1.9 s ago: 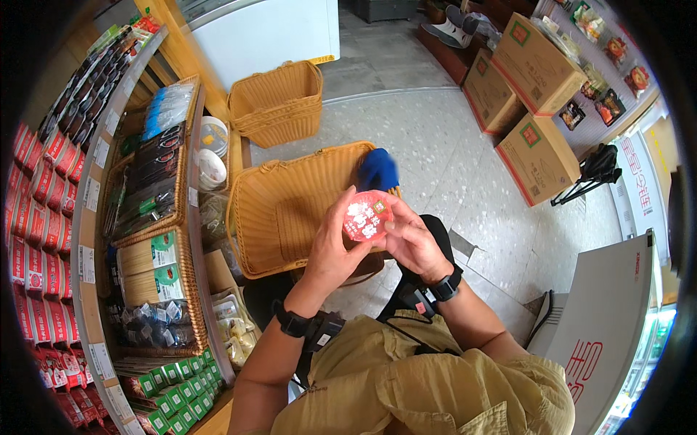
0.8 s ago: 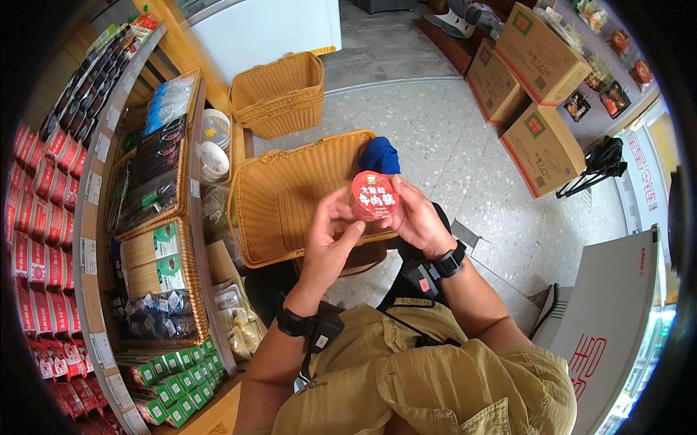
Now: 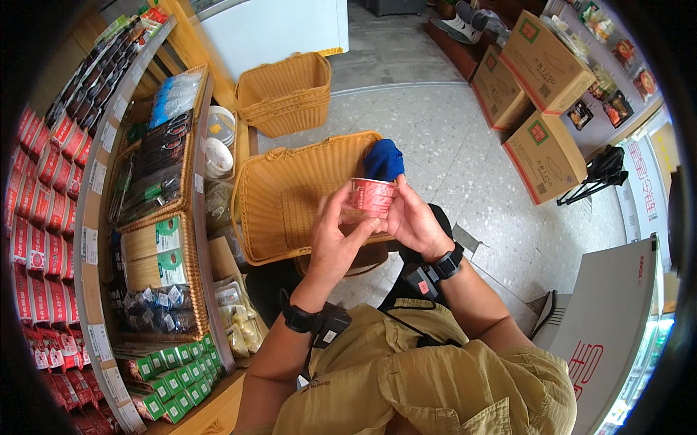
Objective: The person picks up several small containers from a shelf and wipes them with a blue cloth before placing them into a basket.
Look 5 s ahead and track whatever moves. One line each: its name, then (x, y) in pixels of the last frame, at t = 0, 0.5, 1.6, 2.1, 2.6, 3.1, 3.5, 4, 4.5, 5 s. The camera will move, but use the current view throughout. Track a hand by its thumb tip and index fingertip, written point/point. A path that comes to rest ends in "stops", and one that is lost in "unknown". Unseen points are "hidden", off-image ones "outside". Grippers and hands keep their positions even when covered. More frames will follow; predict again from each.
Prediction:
small red sauce cup: (371, 198) (374, 193) (364, 187) (379, 173) (373, 166) (355, 178) (332, 208) (325, 220) stops
left hand: (373, 220)/(351, 186) (371, 216)/(355, 183) (355, 202)/(342, 174) (365, 182)/(358, 160) (362, 185)/(359, 168) (342, 194)/(336, 173) (329, 227)/(318, 210) (325, 236)/(316, 224) (323, 233)/(314, 222) (321, 234)/(310, 222)
right hand: (403, 176)/(366, 185) (402, 173)/(365, 190) (393, 176)/(362, 188) (408, 168)/(376, 176) (386, 180)/(383, 164) (370, 176)/(359, 159) (348, 203)/(338, 188) (341, 220)/(331, 202) (340, 217)/(331, 198) (335, 221)/(327, 199)

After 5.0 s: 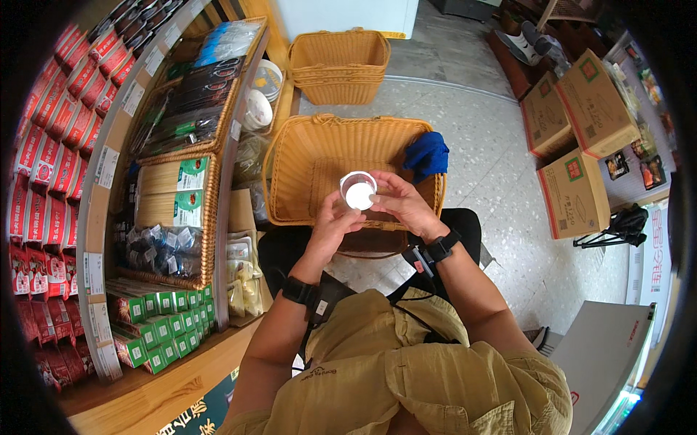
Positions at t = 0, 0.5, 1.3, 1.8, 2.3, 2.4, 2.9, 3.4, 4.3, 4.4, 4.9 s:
small red sauce cup: (358, 191) (359, 193) (359, 196) (340, 204) (221, 207) (195, 209) (164, 210) (163, 206) stops

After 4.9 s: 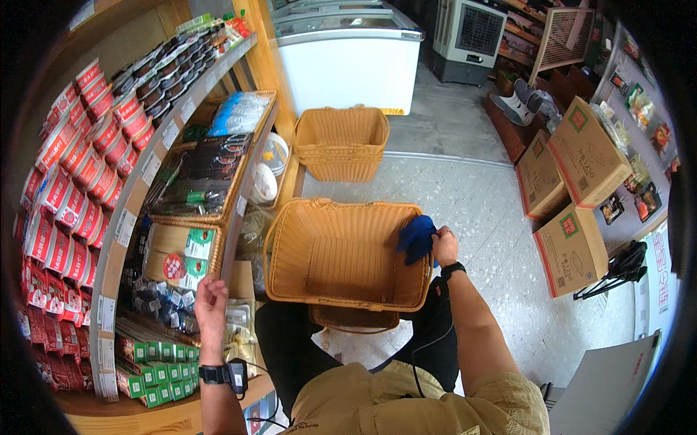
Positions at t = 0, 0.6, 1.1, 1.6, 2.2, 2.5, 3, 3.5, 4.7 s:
blue cloth: (417, 238) (319, 271) (335, 279) (339, 296) (358, 283) (357, 283) (372, 292) (379, 289) (348, 312)
left hand: (223, 291)/(215, 276) (311, 258)/(329, 257) (336, 290)/(336, 276) (327, 296)/(324, 275) (351, 307)/(335, 279) (347, 298)/(338, 275) (350, 298)/(359, 284) (345, 312)/(357, 300) (226, 283)/(207, 259)
right hand: (433, 236)/(438, 233) (350, 285)/(351, 276) (355, 289)/(356, 268) (357, 295)/(355, 280) (358, 278)/(332, 283) (349, 291)/(338, 297) (357, 284)/(355, 283) (350, 300)/(352, 273) (339, 309)/(337, 288)

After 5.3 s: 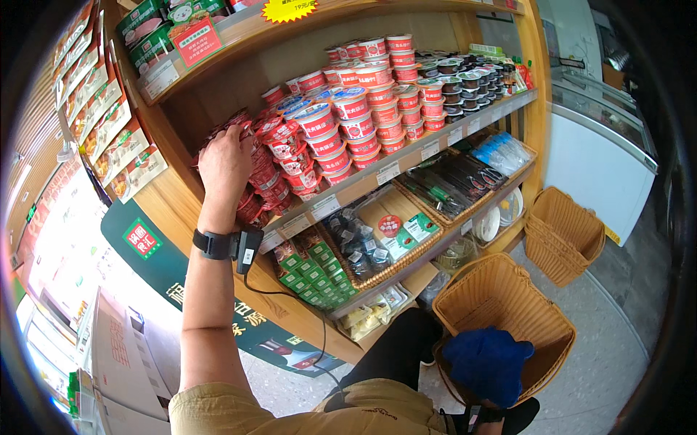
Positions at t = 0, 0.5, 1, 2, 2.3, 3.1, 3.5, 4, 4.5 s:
blue cloth: (487, 363) (493, 372) (512, 371) (509, 378) (510, 380) (504, 384) stops
small red sauce cup: (239, 130) (261, 126) (505, 348) (503, 346) (504, 352) (500, 357) stops
left hand: (252, 140)/(238, 133) (243, 129)/(243, 117) (497, 344)/(505, 339) (493, 331)/(501, 335) (497, 336)/(504, 341) (502, 338)/(503, 344) (501, 337)/(503, 344) (498, 338)/(502, 340) (494, 341)/(497, 347)
right hand: (481, 346)/(489, 335) (483, 354)/(489, 345) (491, 347)/(500, 335) (517, 354)/(515, 342) (514, 361)/(525, 352) (507, 364)/(513, 362) (484, 372)/(511, 361) (488, 368)/(510, 359) (484, 366)/(512, 353)

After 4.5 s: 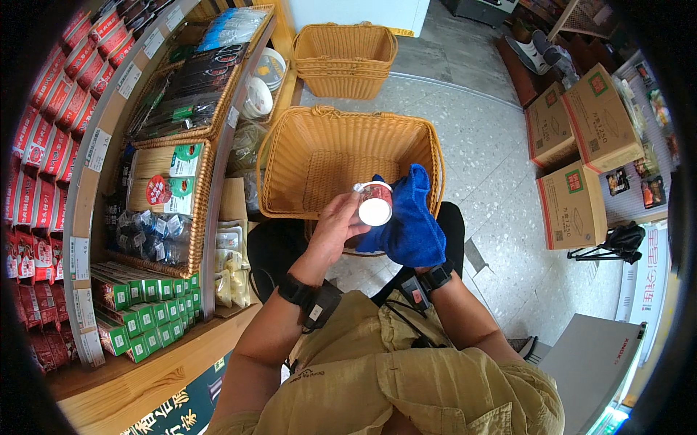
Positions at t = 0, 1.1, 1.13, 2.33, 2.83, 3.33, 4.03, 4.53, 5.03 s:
small red sauce cup: (374, 204) (367, 203) (367, 203) hidden (374, 199) (374, 193) (308, 188) (321, 168) (320, 160)
left hand: (355, 193)/(364, 194) (352, 190)/(360, 193) (352, 190)/(360, 193) (364, 201)/(368, 194) (369, 192)/(369, 190) (367, 188)/(360, 195) (302, 181)/(299, 183) (317, 166)/(317, 168) (317, 160)/(315, 161)
right hand: (372, 225)/(388, 190) (371, 231)/(384, 188) (370, 230)/(385, 188) (387, 207)/(375, 197) (378, 222)/(378, 180) (394, 189)/(372, 185) (421, 191)/(411, 194) (410, 201)/(411, 197) (410, 189)/(407, 187)

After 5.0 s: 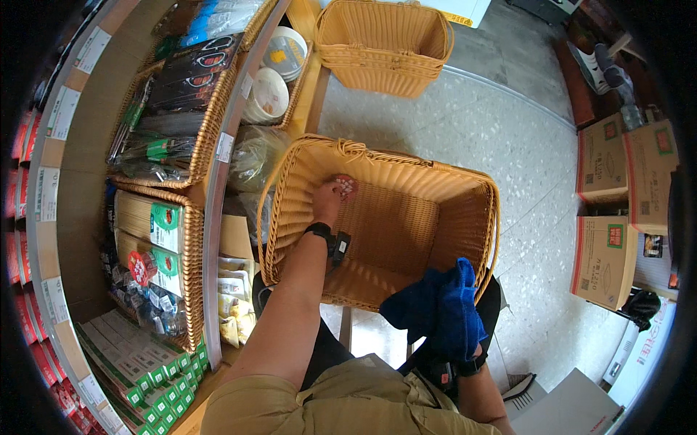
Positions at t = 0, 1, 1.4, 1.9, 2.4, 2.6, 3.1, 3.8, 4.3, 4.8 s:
blue cloth: (441, 309) (438, 316) (439, 336) (435, 338) (436, 341) (435, 340) (423, 400) (434, 378) (439, 374) (421, 377)
left hand: (341, 188)/(338, 186) (329, 189)/(327, 185) (202, 298)/(229, 278) unknown
right hand: (451, 285)/(447, 271) (447, 286)/(437, 276) (445, 309)/(431, 292) (446, 311)/(430, 291) (451, 317)/(435, 297) (453, 316)/(439, 295) (393, 405)/(395, 361) (430, 373)/(405, 333) (415, 379)/(436, 321) (412, 370)/(404, 343)

